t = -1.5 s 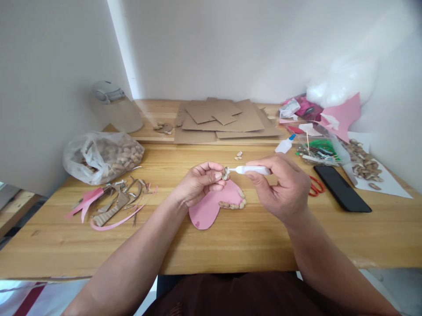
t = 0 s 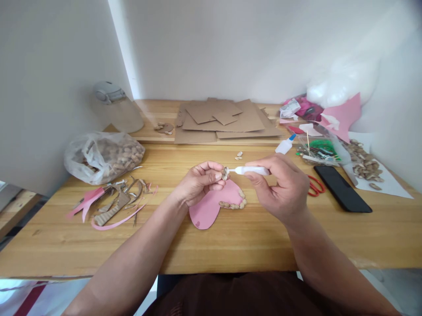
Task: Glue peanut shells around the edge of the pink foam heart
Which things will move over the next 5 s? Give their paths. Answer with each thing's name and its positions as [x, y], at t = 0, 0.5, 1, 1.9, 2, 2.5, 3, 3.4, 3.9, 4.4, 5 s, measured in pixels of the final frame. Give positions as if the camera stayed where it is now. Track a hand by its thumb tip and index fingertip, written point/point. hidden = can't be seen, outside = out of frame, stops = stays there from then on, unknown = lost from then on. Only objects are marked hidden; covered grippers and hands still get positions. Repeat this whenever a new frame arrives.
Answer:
small white uncapped glue bottle: [251, 170] [250, 172] [250, 170] [251, 171] [252, 170] [252, 170] [251, 171] [250, 171] [249, 172] [248, 173] [243, 177]
right hand: [248, 172]/[249, 170] [248, 173]/[248, 172] [248, 172]/[248, 170] [247, 172]/[249, 170] [247, 171]/[250, 170] [247, 171]/[250, 170] [247, 172]/[249, 170] [247, 173]/[249, 171] [247, 173]/[247, 172] [246, 174]/[246, 172] [241, 178]/[240, 176]

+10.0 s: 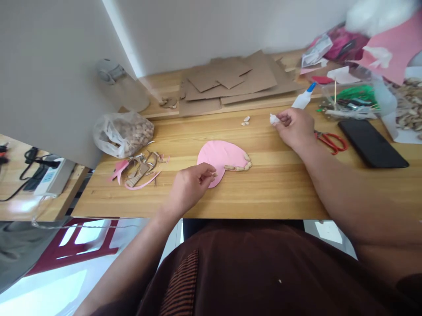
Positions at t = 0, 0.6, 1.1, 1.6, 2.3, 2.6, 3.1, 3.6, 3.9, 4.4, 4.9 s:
peanut shell half: [214, 174] [222, 168] [222, 168] stops
left hand: [213, 177]/[215, 172] [221, 171]/[222, 167] [221, 172]/[222, 165] [222, 173]/[223, 166] [222, 172]/[223, 167] [221, 172]/[222, 167] stops
right hand: [274, 123]/[275, 121] [269, 127]/[271, 126] [269, 129]/[270, 126] [267, 127]/[272, 128] [268, 129]/[270, 127] [267, 127]/[270, 126] [267, 128]/[269, 126] [268, 127]/[270, 127] [267, 127]/[271, 127] stops

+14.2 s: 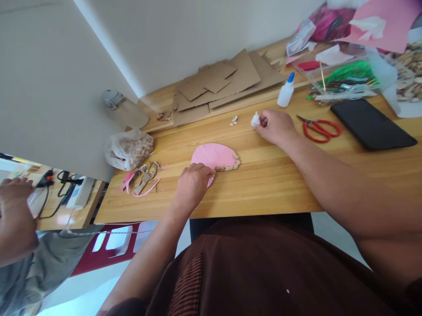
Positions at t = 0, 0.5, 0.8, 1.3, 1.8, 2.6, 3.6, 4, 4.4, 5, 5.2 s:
peanut shell half: [235, 118] [235, 118] [235, 118] [235, 118] [235, 118] [235, 119] [209, 117] [187, 126] [192, 131] [198, 137] [202, 140]
left hand: [210, 174]/[213, 177] [206, 171]/[211, 170] [201, 162]/[203, 158] [210, 142]/[210, 142] [223, 128]/[226, 127] [226, 124]/[229, 123] [209, 115]/[207, 110] [186, 127]/[184, 120] [191, 132]/[192, 127] [198, 137]/[200, 132] [203, 141]/[204, 135]

